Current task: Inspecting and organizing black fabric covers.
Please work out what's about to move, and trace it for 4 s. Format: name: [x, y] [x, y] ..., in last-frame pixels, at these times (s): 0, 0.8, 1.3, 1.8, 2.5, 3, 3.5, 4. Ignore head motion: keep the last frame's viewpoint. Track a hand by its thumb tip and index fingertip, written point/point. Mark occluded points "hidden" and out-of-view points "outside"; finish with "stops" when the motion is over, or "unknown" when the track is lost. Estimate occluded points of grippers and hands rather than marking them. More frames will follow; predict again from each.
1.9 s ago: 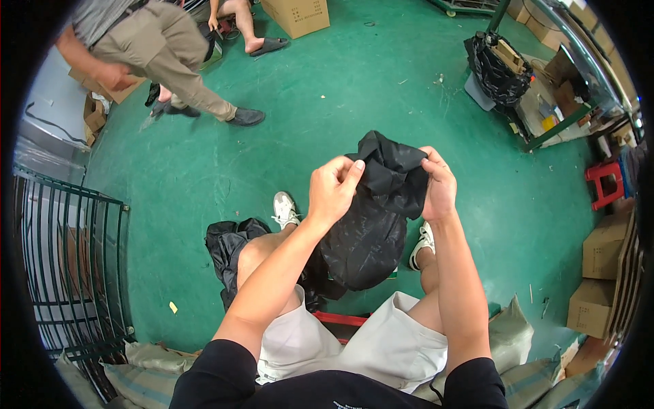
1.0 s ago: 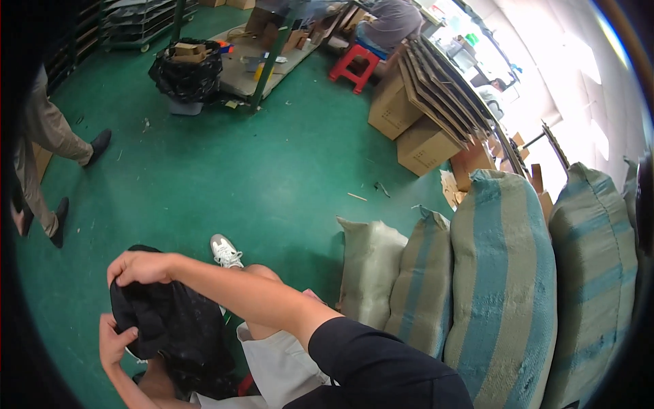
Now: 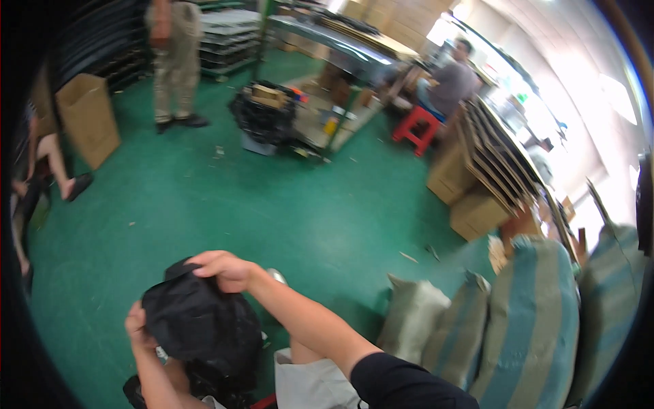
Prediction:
black fabric cover: [189, 312] [180, 321] [182, 296] [183, 272] [183, 273] [170, 288] [171, 287] [170, 268]
left hand: [137, 309]/[154, 295] [136, 286]/[144, 285] [130, 278]/[145, 269] [137, 276]/[154, 268] [134, 283]/[138, 253] [136, 279]/[155, 270] [142, 282]/[156, 277] [135, 285]/[146, 269]
right hand: [199, 272]/[182, 272] [277, 259]/[227, 266] [266, 240]/[226, 236] [257, 218]/[254, 217] [243, 219]/[230, 217] [218, 248]/[212, 242] [208, 249]/[203, 242] [208, 232]/[202, 229]

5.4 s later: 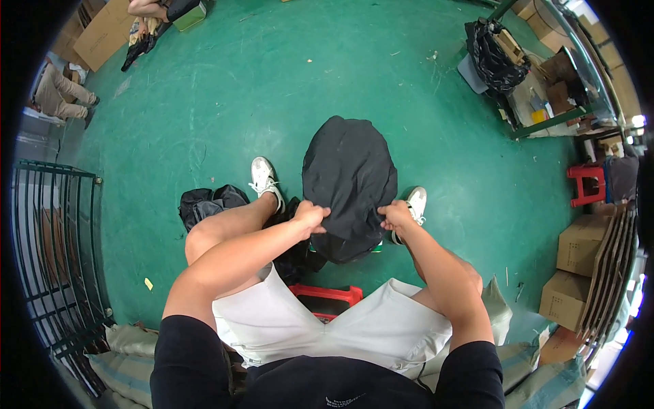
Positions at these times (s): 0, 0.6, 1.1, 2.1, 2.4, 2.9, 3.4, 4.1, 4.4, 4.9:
black fabric cover: [349, 176] [348, 185] [350, 219] stops
black fabric cover: hidden hidden hidden [286, 243] [299, 205] [352, 138] [373, 113] [379, 114] [377, 113] [372, 108]
left hand: [331, 208]/[322, 208] [321, 235]/[315, 244] [304, 272]/[295, 270] [290, 228]/[286, 228] [314, 140]/[323, 150] [339, 117]/[346, 109] [328, 95]/[345, 108] [363, 131]/[323, 97] [364, 126]/[332, 101] [288, 83]/[293, 85]
right hand: [380, 208]/[383, 208] [384, 232]/[389, 242] [377, 234]/[387, 242] [346, 227]/[359, 222] [329, 219]/[328, 175] [400, 124]/[370, 120] [434, 122]/[409, 110] [417, 118]/[404, 115] [408, 116]/[394, 114] [445, 111]/[436, 105]

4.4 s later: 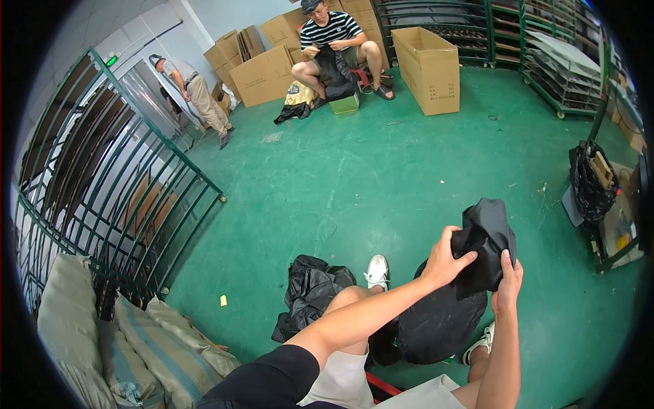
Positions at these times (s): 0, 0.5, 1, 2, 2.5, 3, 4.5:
black fabric cover: [485, 245] [483, 241] [478, 245] [461, 264] [513, 256] [493, 268] [492, 227]
left hand: [474, 254]/[456, 229] [428, 206]/[431, 207] [433, 214]/[433, 209] [472, 329]/[475, 327] [464, 257]/[467, 268] [460, 227]/[470, 228] [458, 215]/[459, 201]
right hand: [507, 251]/[497, 248] [534, 249]/[529, 243] [535, 250]/[530, 244] [511, 255]/[486, 248] [540, 257]/[527, 239] [543, 256]/[522, 245] [536, 239]/[525, 226]

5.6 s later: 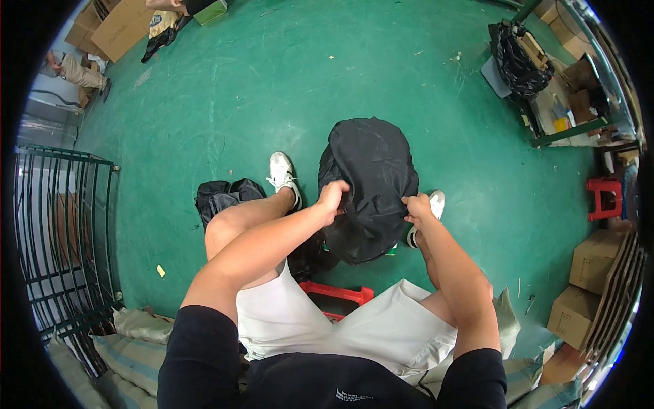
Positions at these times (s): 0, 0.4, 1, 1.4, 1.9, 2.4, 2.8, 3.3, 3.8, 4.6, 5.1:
black fabric cover: [370, 179] [361, 171] [363, 186] [362, 186] [364, 187] [361, 190] [363, 192] [365, 189] [365, 186] [365, 187] [372, 184]
left hand: [344, 192]/[349, 192] [315, 174]/[319, 180] [325, 198]/[324, 210] [329, 215]/[326, 229] [317, 166]/[319, 176] [313, 177]/[313, 190] [314, 179]/[315, 190] [355, 189]/[341, 168] [367, 204]/[358, 177] [361, 206]/[352, 179] [376, 204]/[367, 176]
right hand: [401, 198]/[404, 198] [396, 196]/[398, 196] [400, 204]/[404, 206] [402, 205]/[410, 206] [407, 209]/[400, 215] [400, 219]/[397, 227] [403, 221]/[394, 226] [398, 222]/[397, 229] [403, 148]/[398, 154] [396, 148]/[385, 158] [410, 153]/[411, 159]

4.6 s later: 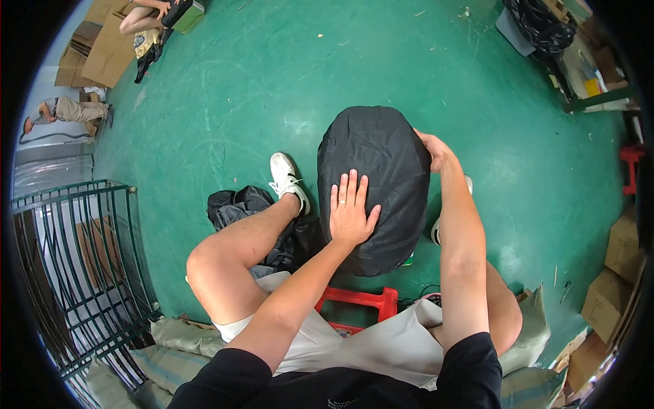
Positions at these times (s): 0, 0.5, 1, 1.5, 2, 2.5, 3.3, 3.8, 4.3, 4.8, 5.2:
black fabric cover: hidden hidden hidden hidden hidden hidden hidden [255, 242] [184, 214] [339, 162] [323, 166]
left hand: [373, 207]/[359, 177] [390, 204]/[376, 172] unknown
right hand: [412, 129]/[401, 141] [431, 131]/[434, 138] [409, 126]/[418, 119] [407, 126]/[425, 116] [384, 236]/[382, 203] [365, 247]/[365, 217] [377, 243]/[375, 208] unknown

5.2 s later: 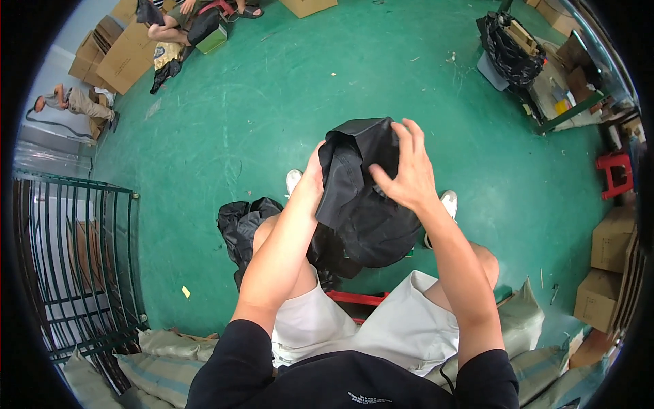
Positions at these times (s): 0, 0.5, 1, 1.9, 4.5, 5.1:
black fabric cover: [356, 164] [375, 175] [397, 173] [383, 174] [400, 197] [399, 197]
left hand: [338, 137]/[359, 135] [366, 130]/[381, 140] [372, 188]/[370, 137] [332, 116]/[348, 124] unknown
right hand: [377, 169]/[399, 123] [422, 152]/[413, 135] [435, 148]/[423, 140] [456, 141]/[431, 138] [408, 152]/[399, 140] [405, 148]/[397, 142]

